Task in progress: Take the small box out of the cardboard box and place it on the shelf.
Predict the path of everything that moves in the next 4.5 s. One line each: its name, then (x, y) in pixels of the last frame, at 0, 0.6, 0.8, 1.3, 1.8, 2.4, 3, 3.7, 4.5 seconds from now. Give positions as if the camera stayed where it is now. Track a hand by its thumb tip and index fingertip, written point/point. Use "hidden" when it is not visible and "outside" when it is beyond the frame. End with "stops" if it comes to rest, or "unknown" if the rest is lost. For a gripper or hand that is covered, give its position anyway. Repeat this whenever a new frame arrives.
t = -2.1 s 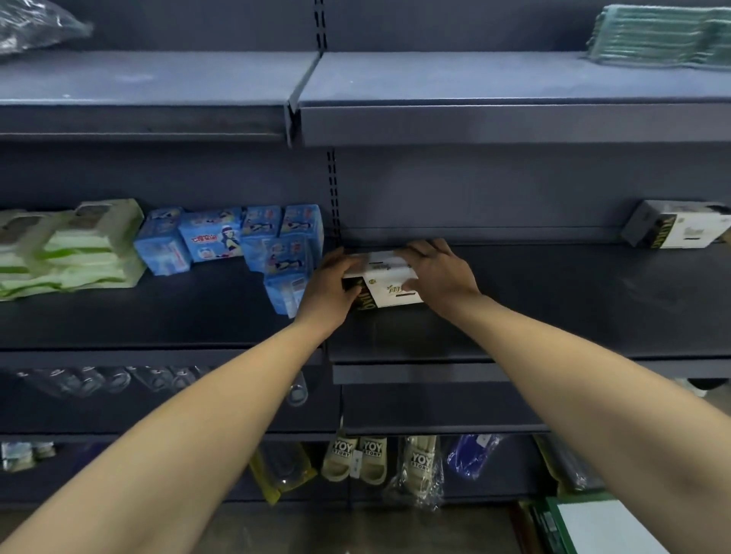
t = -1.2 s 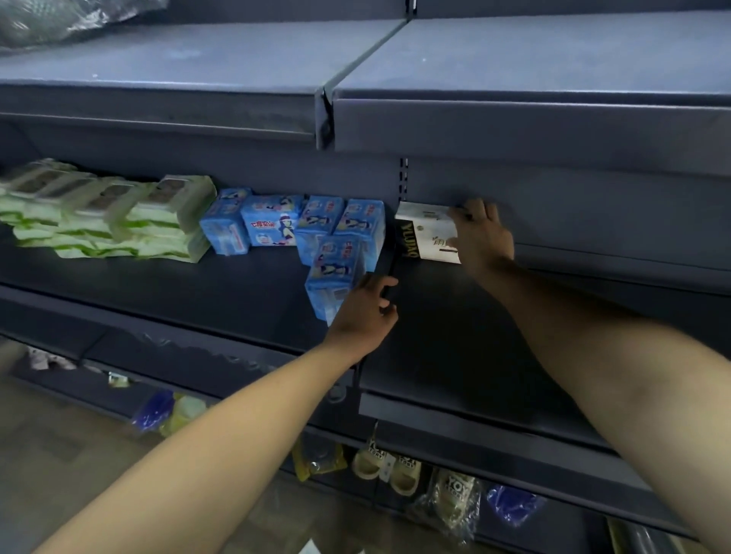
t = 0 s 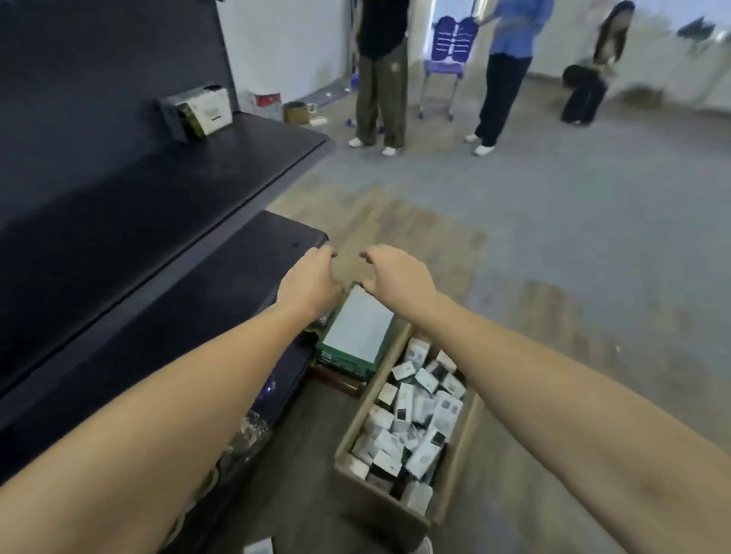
small white box with black and gold stripe: (425, 455) (425, 455) (425, 455) (425, 455) (423, 459) (406, 381) (295, 261) outside (12, 288)
left hand: (341, 281)/(334, 251) (430, 345)/(421, 321) (417, 378)/(412, 362) (422, 467)/(405, 448) (427, 469)/(417, 456) (401, 397)/(400, 375) (292, 283)/(287, 253) outside outside
right hand: (360, 280)/(361, 253) (450, 346)/(448, 331) (434, 376)/(434, 361) (437, 459)/(425, 430) (436, 461)/(423, 444) (416, 389)/(413, 369) (315, 277)/(305, 244) (58, 332)/outside (31, 284)/(6, 264)

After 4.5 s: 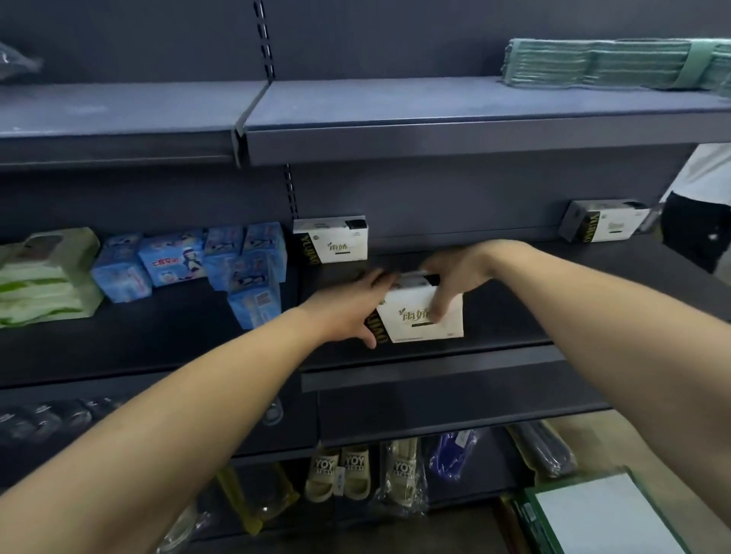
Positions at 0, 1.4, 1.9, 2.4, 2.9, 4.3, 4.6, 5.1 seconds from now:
small white box with black and gold stripe: (416, 311) (402, 244) (394, 234) (401, 237) stops
left hand: (375, 342)/(396, 267) (368, 286)/(363, 261) (354, 285)/(349, 264) (413, 289)/(413, 263) (535, 409)/(540, 370) outside outside outside
right hand: (431, 320)/(422, 292) (413, 250)/(413, 223) (411, 235)/(405, 214) (444, 278)/(442, 254) (554, 414)/(570, 383) outside outside outside

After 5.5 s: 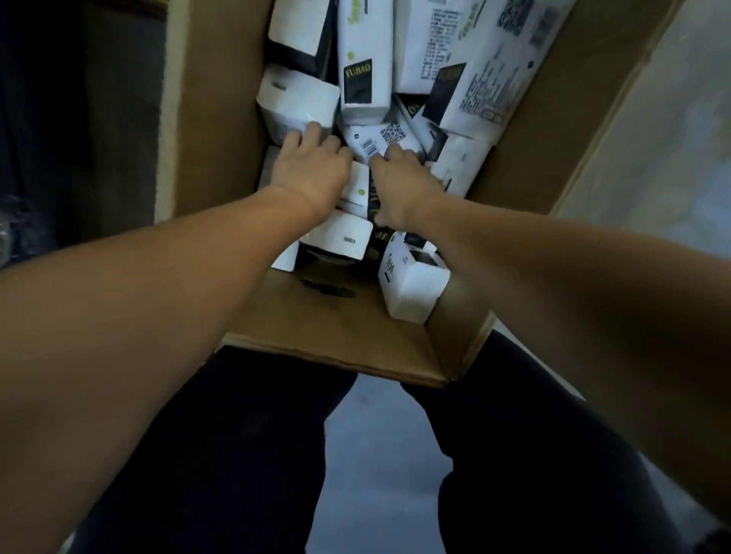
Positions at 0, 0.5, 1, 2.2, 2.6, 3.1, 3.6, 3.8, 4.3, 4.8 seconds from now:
small white box with black and gold stripe: (356, 186) (340, 10) hidden hidden hidden hidden hidden hidden hidden hidden
left hand: (318, 179)/(335, 147) (212, 23)/outside unknown
right hand: (385, 213)/(379, 170) (446, 49)/outside unknown

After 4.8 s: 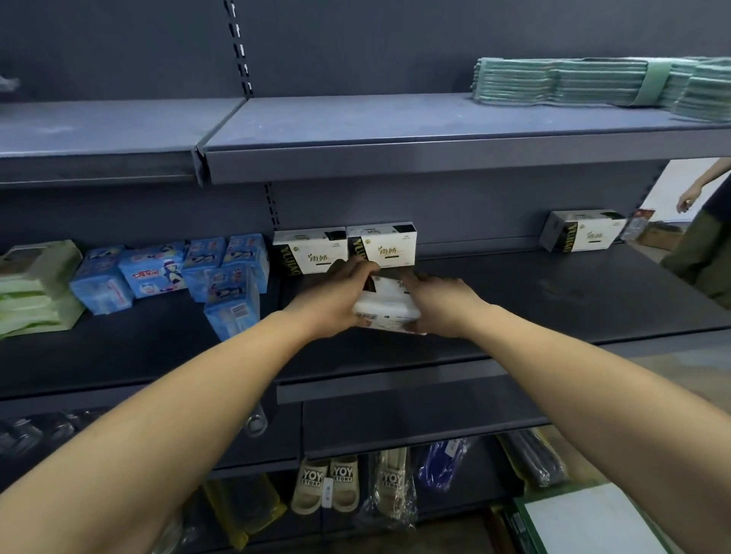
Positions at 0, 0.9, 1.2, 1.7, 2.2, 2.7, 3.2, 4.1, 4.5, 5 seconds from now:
small white box with black and gold stripe: (386, 302) (394, 290) (399, 293) (398, 308) (386, 317) (408, 297) (449, 261) (441, 243) stops
left hand: (369, 325)/(377, 270) (390, 298)/(376, 260) (374, 307)/(346, 240) (365, 326)/(370, 273) (357, 337)/(369, 292) (378, 311)/(383, 271) (408, 288)/(407, 258) (391, 285)/(387, 260) (454, 296)/(455, 269) (599, 485)/(600, 439)
right hand: (407, 325)/(398, 269) (391, 278)/(407, 248) (411, 315)/(401, 258) (408, 317)/(397, 278) (394, 319)/(378, 281) (430, 293)/(411, 265) (470, 258)/(455, 238) (459, 245)/(445, 214) (501, 290)/(502, 259) (624, 504)/(637, 468)

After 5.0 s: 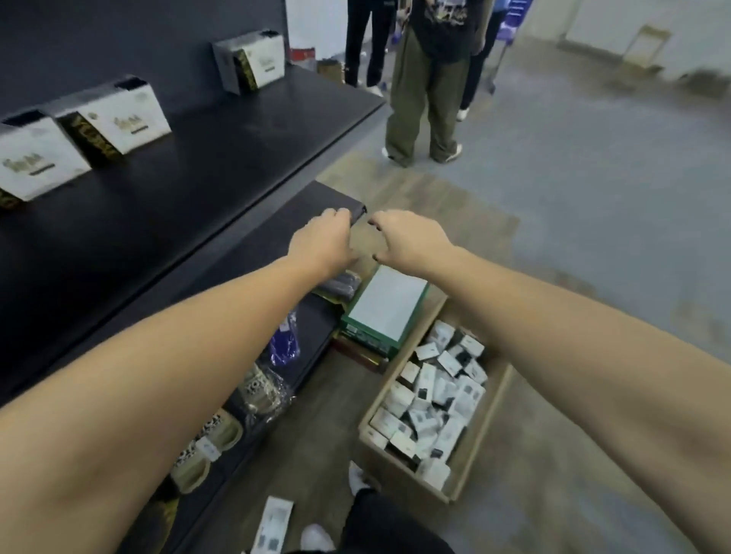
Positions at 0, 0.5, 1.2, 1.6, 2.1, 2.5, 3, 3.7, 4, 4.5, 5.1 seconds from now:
small white box with black and gold stripe: (465, 399) (465, 399) (465, 399) (465, 399) (465, 399) (464, 399) (440, 325) (381, 268) (263, 299) (75, 313) (50, 194)
left hand: (359, 250)/(346, 221) (441, 308)/(434, 285) (455, 322)/(441, 303) (439, 344)/(426, 333) (463, 399)/(442, 392) (466, 413)/(446, 403) (448, 344)/(428, 331) (370, 297)/(345, 267) (252, 336)/(217, 295) (73, 350)/(14, 301) (79, 249)/outside
right hand: (376, 250)/(372, 223) (461, 319)/(458, 292) (477, 336)/(471, 316) (454, 351)/(444, 335) (470, 392)/(456, 377) (472, 403)/(453, 386) (453, 333)/(438, 312) (394, 277)/(370, 245) (288, 306)/(256, 269) (131, 321)/(83, 266) (134, 231)/(53, 155)

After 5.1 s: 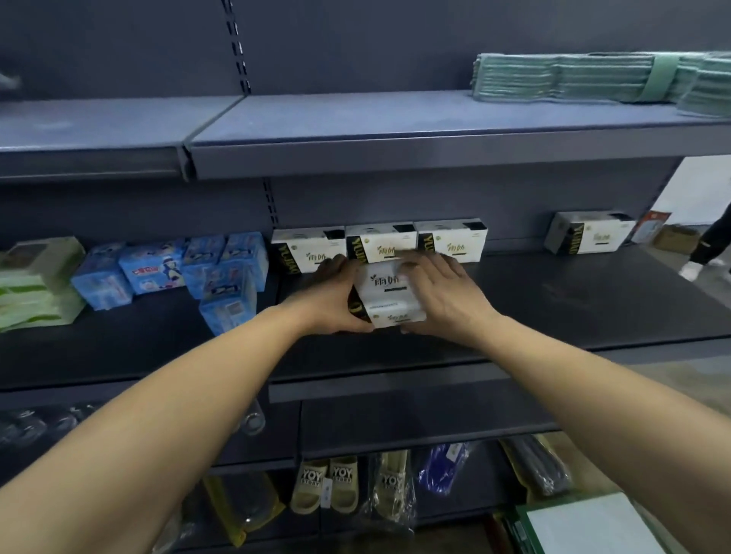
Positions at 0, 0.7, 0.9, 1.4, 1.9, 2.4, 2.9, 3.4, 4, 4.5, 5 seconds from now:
small white box with black and gold stripe: (386, 294) (389, 273) (383, 276) (338, 280) (309, 261) (310, 258) (334, 272) hidden hidden hidden hidden
left hand: (374, 328)/(364, 264) (384, 305)/(378, 243) (380, 285)/(374, 250) (325, 293)/(320, 254) (291, 287)/(291, 260) (313, 283)/(314, 254) (564, 414)/(570, 378) outside outside outside outside
right hand: (409, 332)/(403, 269) (396, 305)/(395, 245) (406, 314)/(401, 250) (347, 289)/(343, 259) (323, 268)/(318, 243) (338, 270)/(337, 228) (572, 425)/(589, 384) outside outside outside outside

